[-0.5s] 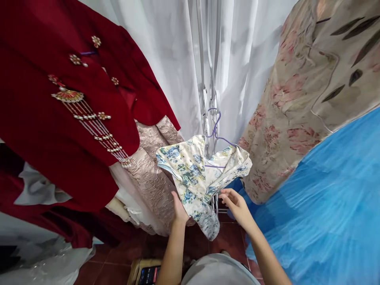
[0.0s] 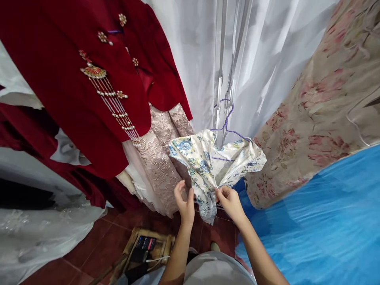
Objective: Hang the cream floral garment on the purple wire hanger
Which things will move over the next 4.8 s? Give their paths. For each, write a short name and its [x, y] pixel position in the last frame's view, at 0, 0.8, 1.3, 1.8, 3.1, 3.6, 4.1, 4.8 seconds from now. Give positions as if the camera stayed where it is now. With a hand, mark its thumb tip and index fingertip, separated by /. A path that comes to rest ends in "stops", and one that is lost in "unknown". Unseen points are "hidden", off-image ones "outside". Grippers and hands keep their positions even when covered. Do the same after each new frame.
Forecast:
cream floral garment: [205, 170] [216, 177] [212, 177] [212, 188] [208, 179] [212, 172] [213, 203] [228, 229]
left hand: [193, 189]/[188, 183] [214, 200]/[215, 200] [219, 206]/[217, 208] [214, 151]/[220, 144] [218, 137]/[218, 142] [173, 135]/[174, 138] [192, 181]/[195, 185] [205, 217]/[201, 221]
right hand: [214, 188]/[217, 200] [212, 198]/[211, 208] [222, 144]/[221, 155] [224, 147]/[222, 157] [215, 153]/[215, 163] [209, 174]/[213, 185] [213, 190]/[214, 182] [266, 210]/[264, 208]

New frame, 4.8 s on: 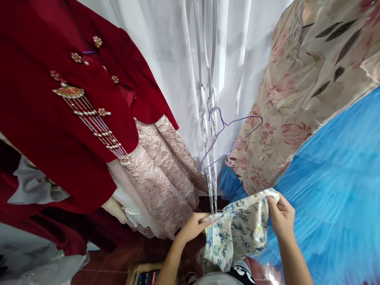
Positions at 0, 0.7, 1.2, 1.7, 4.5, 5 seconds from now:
cream floral garment: [236, 228] [231, 214] [225, 188] [223, 168] [204, 223] [205, 193]
left hand: [211, 223]/[208, 229] [199, 172]/[199, 174] [204, 171]/[204, 175] [205, 160]/[200, 172] unknown
right hand: [265, 197]/[263, 197] [264, 208]/[261, 204] [250, 154]/[249, 155] [231, 133]/[230, 133] [216, 189]/[218, 168] [240, 203]/[236, 195]

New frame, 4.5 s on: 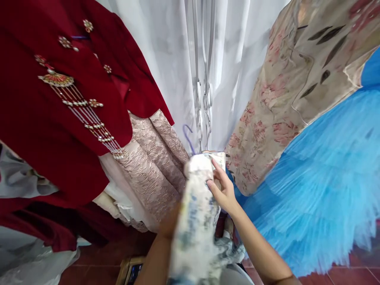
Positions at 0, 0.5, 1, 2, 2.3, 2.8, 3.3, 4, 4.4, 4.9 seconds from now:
cream floral garment: [197, 214] [199, 187] [199, 172] [206, 170] [205, 173] [206, 170] [201, 172] [219, 185] [227, 210] [209, 187]
purple wire hanger: hidden hidden [207, 137] [194, 135] stops
right hand: [209, 182]/[212, 162] [231, 195]/[228, 189] [205, 180]/[207, 182] [204, 138]/[204, 148] [202, 141]/[202, 151] [200, 151]/[203, 159] [198, 182]/[200, 188] [205, 220]/[209, 216] [244, 188]/[248, 189] [227, 146]/[230, 147]

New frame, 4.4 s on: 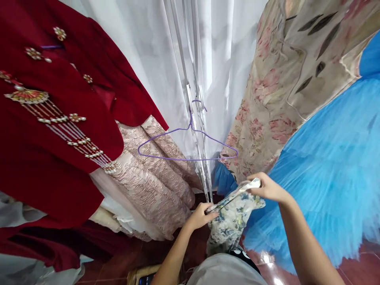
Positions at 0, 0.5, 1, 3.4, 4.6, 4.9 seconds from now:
cream floral garment: [230, 215] [209, 194] [202, 175] [193, 181] [200, 180] [203, 176]
purple wire hanger: [189, 142] [189, 142] [189, 142] [198, 144] [202, 140] [202, 140]
left hand: [219, 214]/[217, 213] [178, 204]/[177, 201] [151, 172]/[153, 169] [173, 196]/[192, 186] [206, 210]/[205, 204] [211, 207]/[212, 205]
right hand: [246, 191]/[251, 192] [224, 149]/[228, 149] [222, 148]/[232, 152] [206, 194]/[206, 191] [205, 208]/[210, 216] [207, 193]/[210, 204]

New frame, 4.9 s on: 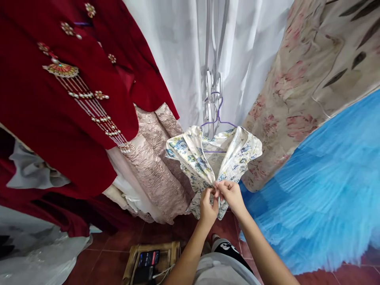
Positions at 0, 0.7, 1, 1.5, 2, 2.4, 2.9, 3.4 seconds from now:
cream floral garment: [211, 165] [224, 166] [225, 167] [212, 158] [213, 196] [233, 198] [227, 177] [214, 155]
left hand: [216, 195]/[217, 194] [209, 163]/[208, 156] [222, 130]/[223, 135] [153, 131]/[154, 136] [212, 169]/[213, 172] [220, 198]/[218, 198] [198, 180]/[199, 178] [163, 135]/[168, 134]
right hand: [215, 181]/[216, 191] [225, 137]/[223, 143] [222, 137]/[222, 143] [210, 175]/[213, 178] [212, 193]/[210, 181] [256, 171]/[253, 174] [234, 129]/[238, 136] [235, 130]/[235, 138]

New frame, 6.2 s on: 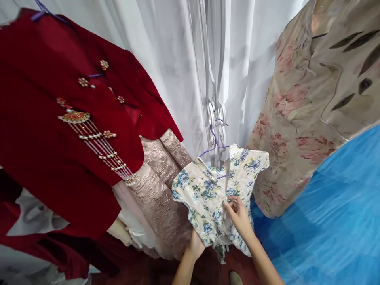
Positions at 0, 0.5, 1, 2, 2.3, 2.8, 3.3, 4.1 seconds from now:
cream floral garment: [215, 194] [215, 193] [221, 185] [220, 188] [211, 186] [217, 228] [247, 225] [227, 196]
left hand: [199, 216]/[213, 212] [202, 216]/[194, 207] [225, 214]/[226, 216] [201, 152]/[203, 153] [156, 170]/[159, 172] [216, 209]/[218, 215] [223, 225]/[225, 223] [181, 191]/[183, 191]
right hand: [225, 202]/[228, 200] [220, 207]/[223, 214] [223, 185]/[222, 190] [217, 177]/[219, 182] [209, 208]/[212, 213] [213, 242]/[213, 239] [257, 177]/[270, 184] [233, 158]/[234, 164]

